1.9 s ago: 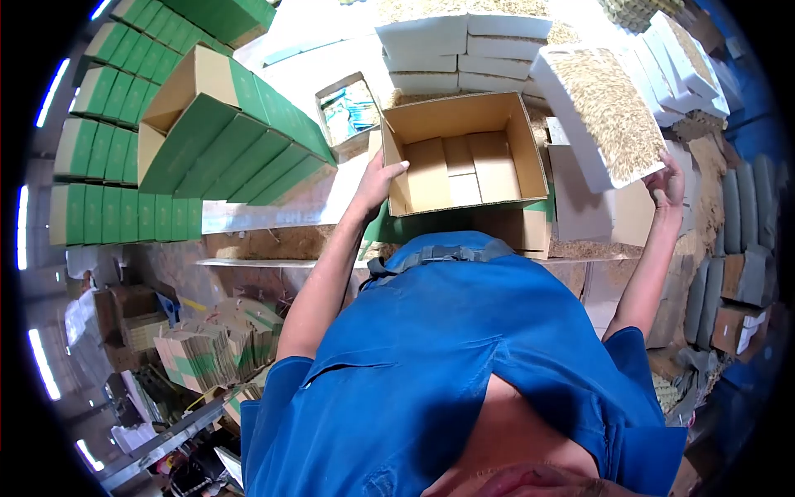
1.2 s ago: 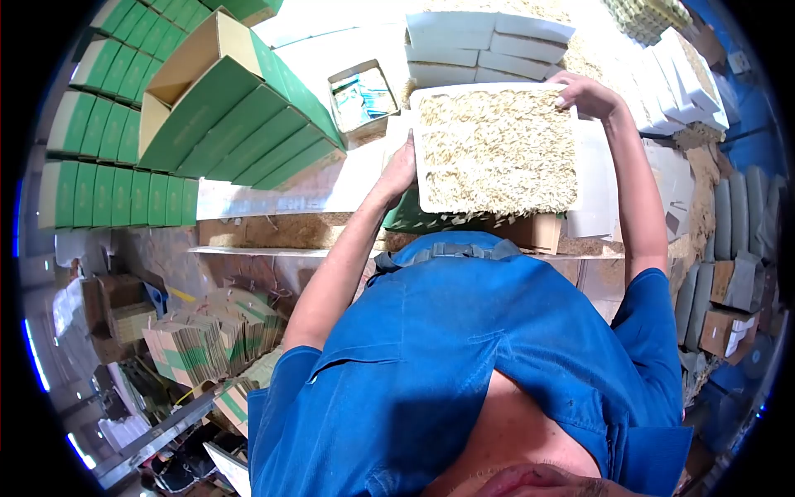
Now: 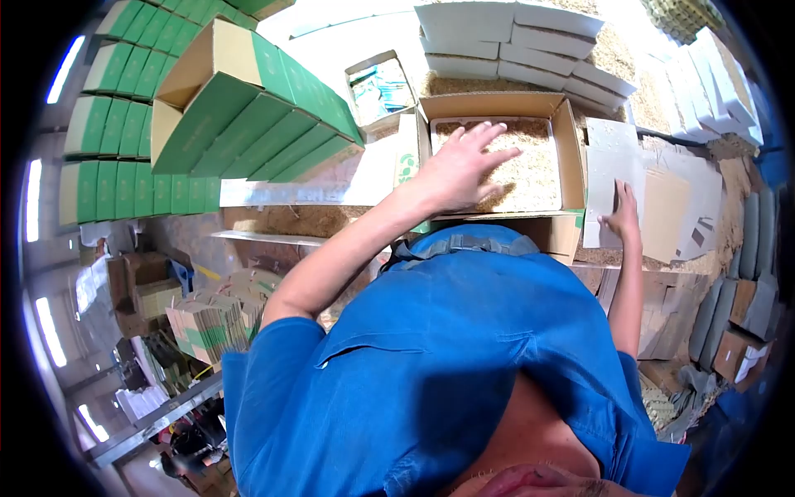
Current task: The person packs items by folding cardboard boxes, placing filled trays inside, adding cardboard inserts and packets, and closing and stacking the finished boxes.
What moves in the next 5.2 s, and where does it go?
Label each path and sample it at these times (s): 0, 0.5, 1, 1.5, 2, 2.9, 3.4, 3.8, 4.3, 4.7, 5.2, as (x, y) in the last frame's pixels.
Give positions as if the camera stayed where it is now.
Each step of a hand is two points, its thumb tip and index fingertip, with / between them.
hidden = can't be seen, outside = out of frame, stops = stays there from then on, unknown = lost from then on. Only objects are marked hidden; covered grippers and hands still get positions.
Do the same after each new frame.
cardboard insert sheet: (612, 176) (612, 169) (611, 162) (596, 128) (551, 162) (492, 161) (489, 167) (489, 167) (489, 167) (489, 167) hidden
small blue packet: hidden hidden hidden hidden hidden hidden (365, 77) (387, 34) (515, 194) hidden hidden
left hand: (497, 185)/(516, 149) (370, 81)/(366, 71) (364, 71)/(363, 72) (359, 76)/(359, 73) (363, 74)/(364, 76) (360, 75)/(357, 74) (366, 68)/(355, 73) (371, 25)/(374, 31) (476, 135)/(485, 97) (464, 178)/(442, 137) (442, 176)/(426, 137)
right hand: (604, 215)/(620, 179) (592, 248)/(604, 195) (630, 216)/(625, 194) (623, 118)/(624, 116) (645, 162)/(641, 169) (548, 126)/(544, 113) (529, 163)/(531, 134) (508, 181)/(504, 167) (608, 184)/(602, 167) (524, 169)/(546, 137) (540, 173)/(535, 167)

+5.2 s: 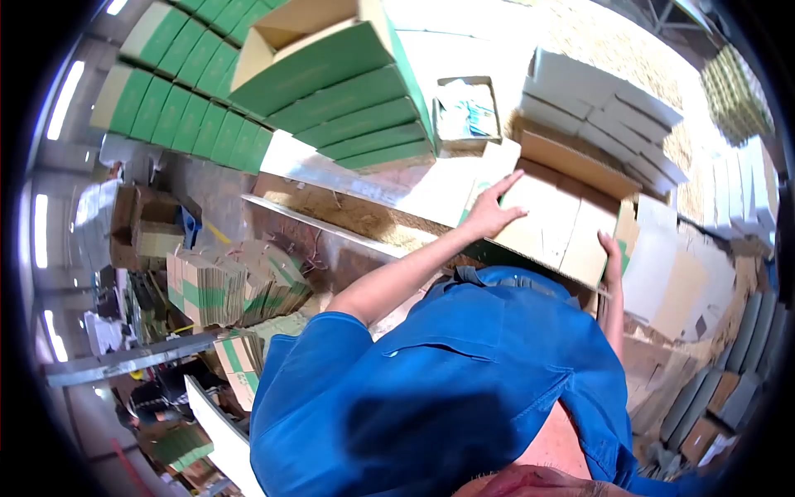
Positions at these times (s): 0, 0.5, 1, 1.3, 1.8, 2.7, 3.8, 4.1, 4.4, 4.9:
green and brown cardboard box: (562, 214) (572, 37) (298, 33) (310, 31) (291, 35) (310, 41) (297, 23) stops
green and brown cardboard box: (494, 174) (494, 174) (494, 174) (494, 174) (494, 174) (494, 174) (559, 226) (568, 221) (579, 211) (584, 214)
left hand: (526, 213)/(519, 172) (241, 108)/(219, 103) (266, 103)/(262, 94) (272, 104)/(261, 92) (232, 112)/(249, 93) (244, 81)/(257, 73) (486, 213)/(480, 197) (484, 205)/(480, 192) (499, 206)/(497, 190) (501, 187)/(510, 186)
right hand: (601, 235)/(595, 227) (650, 96)/(628, 85) outside outside outside/(367, 13) outside/(376, 9) (623, 250)/(641, 239) (639, 240)/(658, 233) (671, 247)/(687, 240) (686, 216)/(681, 213)

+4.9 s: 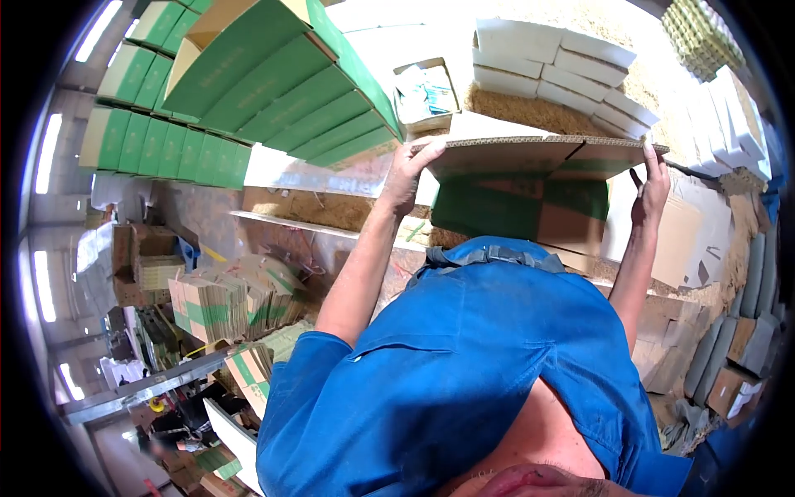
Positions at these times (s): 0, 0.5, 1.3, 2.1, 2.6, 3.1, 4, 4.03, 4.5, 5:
green and brown cardboard box: (537, 159) (552, 172) (532, 156) (533, 159) (531, 177) (541, 176) (535, 186) stops
white tray filled with husks: (599, 27) (599, 27) (599, 27) (599, 27) (599, 27) (599, 27) (599, 27) (599, 27) (594, 25) (632, 96)
left hand: (439, 145)/(452, 144) (477, 185)/(484, 175) (523, 213)/(532, 159) (502, 156)/(453, 83) (494, 186)/(493, 136) (457, 108)/(461, 120) (490, 171)/(482, 146) (489, 171)/(482, 146) (484, 170)/(477, 141) (483, 170)/(476, 137)
right hand: (649, 143)/(645, 143) (648, 157)/(651, 136) (581, 122)/(591, 112) (578, 130)/(580, 107) (572, 250)/(578, 201) (612, 185)/(640, 146) (571, 126)/(584, 121) (589, 106)/(603, 107) (623, 40)/(621, 46) (673, 137)/(661, 127)

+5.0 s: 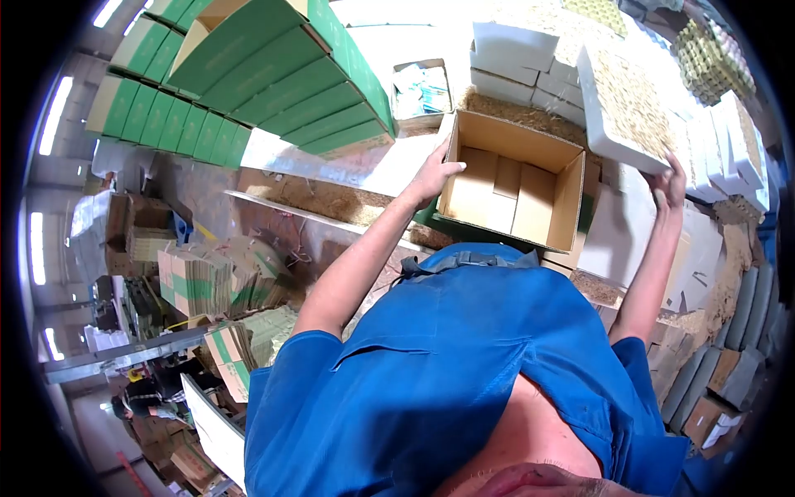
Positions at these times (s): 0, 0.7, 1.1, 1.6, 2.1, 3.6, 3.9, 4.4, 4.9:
green and brown cardboard box: (512, 184) (456, 180) (493, 228) (516, 194) (547, 187) (513, 177) stops
white tray filled with husks: (625, 109) (538, 179) (506, 176) (512, 176) (528, 191) (517, 186) (517, 186) (517, 186) hidden
cardboard insert sheet: (617, 230) (617, 230) (617, 230) (617, 230) (617, 230) (627, 216) (627, 200) (523, 170) (507, 178)
left hand: (461, 169)/(460, 136) (461, 149)/(467, 142) (440, 143)/(452, 143) (502, 179)/(495, 122) (519, 224)/(540, 173) (501, 213)/(512, 182) (502, 211)/(511, 184) (425, 136)/(430, 125) (415, 83)/(408, 70)
right hand: (664, 153)/(653, 143) (612, 153)/(605, 147) (568, 141)/(560, 134) (566, 148)/(545, 130) (592, 153)/(585, 135) (624, 255)/(624, 253) (629, 241)/(633, 237) (572, 178)/(581, 175) (513, 208)/(528, 186)

